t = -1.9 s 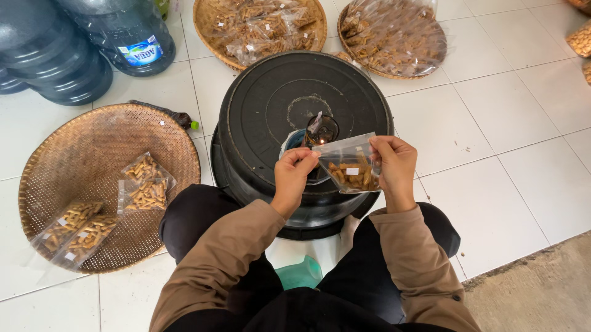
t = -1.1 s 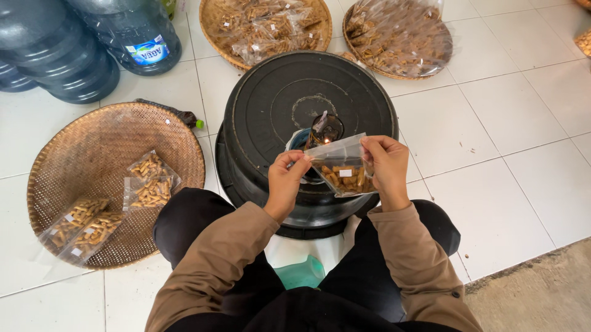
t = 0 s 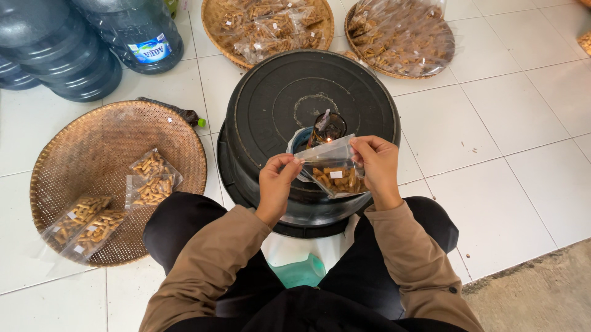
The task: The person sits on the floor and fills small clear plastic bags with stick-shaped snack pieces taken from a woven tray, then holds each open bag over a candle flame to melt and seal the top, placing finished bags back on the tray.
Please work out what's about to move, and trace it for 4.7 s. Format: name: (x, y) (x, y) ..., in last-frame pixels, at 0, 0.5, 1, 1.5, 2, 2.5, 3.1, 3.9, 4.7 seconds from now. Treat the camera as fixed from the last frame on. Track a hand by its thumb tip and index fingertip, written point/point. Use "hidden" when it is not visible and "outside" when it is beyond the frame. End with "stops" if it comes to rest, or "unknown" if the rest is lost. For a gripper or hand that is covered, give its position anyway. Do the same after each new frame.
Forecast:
clear bag of snack sticks: (333, 171) (324, 174) (316, 177) (305, 184) (307, 182) (301, 187) (299, 190) (299, 191) (278, 206)
left hand: (296, 158)/(297, 160) (286, 163)/(288, 165) (276, 166)/(277, 164) (264, 174)/(265, 172) (266, 171)/(268, 169) (268, 168)/(269, 166) (268, 172)/(268, 169) (274, 170)/(276, 168) (262, 187)/(262, 184)
right hand: (355, 140)/(353, 141) (344, 143)/(342, 145) (334, 147)/(333, 150) (323, 152)/(321, 156) (327, 150)/(326, 154) (326, 152)/(325, 156) (326, 156)/(325, 159) (332, 158)/(331, 162) (332, 179)/(330, 180)

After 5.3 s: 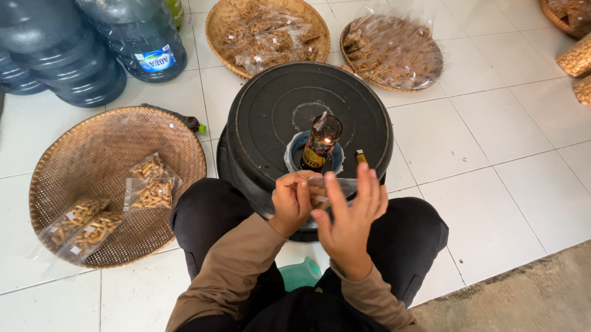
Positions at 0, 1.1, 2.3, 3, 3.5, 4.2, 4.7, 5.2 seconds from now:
clear bag of snack sticks: (321, 194) (307, 216) (138, 198) stops
clear bag of snack sticks: (95, 231) (95, 231) (94, 246) (141, 208) (326, 274) (323, 224) (343, 230) (327, 228)
left hand: (304, 183)/(300, 176) (306, 195)/(303, 187) (61, 255)/(72, 262) (127, 211)/(127, 209) (330, 240)/(337, 245) (296, 221)/(306, 201) (312, 219)/(316, 195) (302, 209)/(304, 185)
right hand: (316, 206)/(331, 175) (332, 190)/(324, 182) (324, 190)/(320, 185) (318, 203)/(314, 198) (319, 232)/(296, 242) (340, 229)/(319, 207) (356, 219)/(331, 198) (345, 219)/(319, 192)

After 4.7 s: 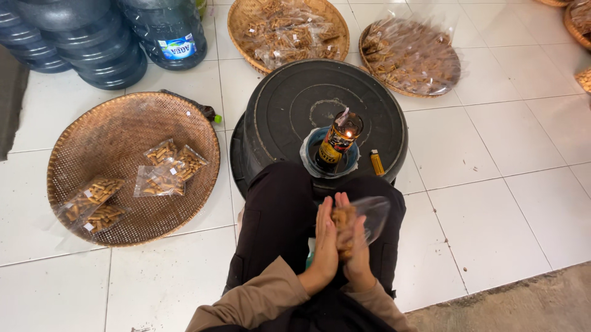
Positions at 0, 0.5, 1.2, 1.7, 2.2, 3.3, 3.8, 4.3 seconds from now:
clear bag of snack sticks: (351, 229) (337, 225) (334, 214) (332, 233) (324, 238) (320, 247) (320, 240) (314, 239)
left hand: (323, 216)/(327, 195) (313, 207)/(316, 184) (323, 204)/(315, 184) (325, 226)/(319, 208) (308, 211)/(313, 210) (311, 236)/(317, 214) (309, 212)/(309, 203) (304, 205)/(305, 199)
right hand: (364, 219)/(341, 198) (354, 219)/(330, 192) (354, 207)/(319, 194) (359, 211)/(337, 204) (353, 209)/(341, 207) (358, 230)/(349, 224) (341, 212)/(340, 199) (334, 205)/(334, 205)

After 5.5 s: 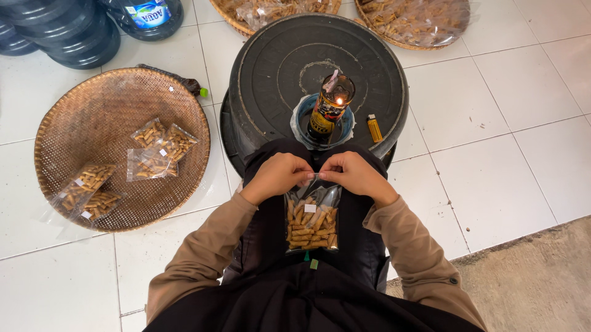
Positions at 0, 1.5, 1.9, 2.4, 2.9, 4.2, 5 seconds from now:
clear bag of snack sticks: (313, 215) (305, 227) (306, 236) (308, 230) (327, 186) (330, 155) (324, 154)
left hand: (313, 174)/(311, 177) (259, 200)/(258, 196) (307, 218)/(296, 220) (312, 207)/(317, 204) (318, 166)/(325, 166) (318, 132)/(327, 139) (315, 129)/(321, 134)
right hand: (319, 176)/(321, 177) (311, 197)/(312, 198) (311, 214)/(311, 214) (334, 203)/(336, 204) (346, 171)/(346, 146) (344, 128)/(340, 128) (341, 125)/(338, 126)

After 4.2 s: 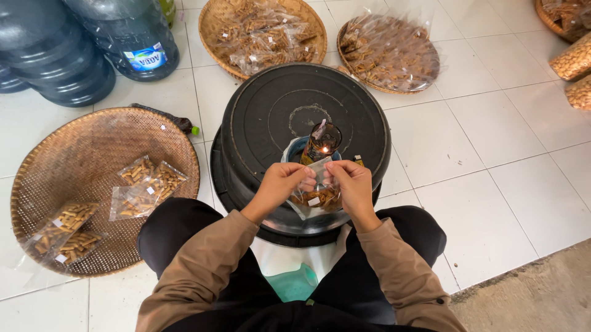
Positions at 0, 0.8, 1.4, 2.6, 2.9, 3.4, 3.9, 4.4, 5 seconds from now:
clear bag of snack sticks: (319, 190) (313, 190) (316, 188) (322, 184) (321, 185) (316, 186) (321, 183) (325, 182) (328, 180)
left hand: (307, 168)/(315, 174) (304, 166)/(310, 170) (307, 166)/(312, 170) (310, 163)/(312, 166) (307, 165)/(308, 168) (300, 166)/(301, 170) (304, 165)/(306, 165) stops
right hand: (332, 164)/(327, 164) (328, 162)/(325, 163) (333, 161)/(331, 163) (344, 158)/(341, 159) (341, 158)/(339, 160) (335, 159)/(333, 160) (342, 157)/(340, 159) (346, 155)/(343, 157) (351, 153)/(348, 156)

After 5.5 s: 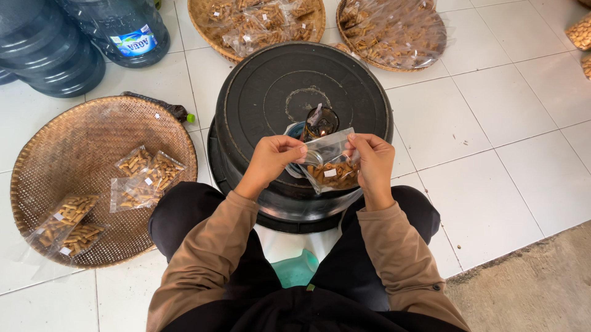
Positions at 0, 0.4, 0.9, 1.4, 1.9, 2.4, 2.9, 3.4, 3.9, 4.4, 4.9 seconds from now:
clear bag of snack sticks: (331, 164) (331, 163) (333, 162) (338, 161) (342, 159) (346, 158) (349, 158) stops
left hand: (305, 147)/(307, 145) (305, 147)/(307, 144) (305, 147)/(301, 135) (310, 145)/(300, 132) (313, 144)/(294, 136) (316, 142)/(297, 136) (318, 143)/(299, 136) (321, 141)/(302, 135) (322, 142)/(302, 137) (320, 139)/(302, 135) (318, 138)/(299, 135)
right hand: (354, 135)/(350, 138) (355, 135)/(352, 136) (357, 134)/(354, 135) (363, 133)/(360, 134) (368, 131)/(366, 132) (373, 130)/(370, 131) (377, 131)/(374, 131) stops

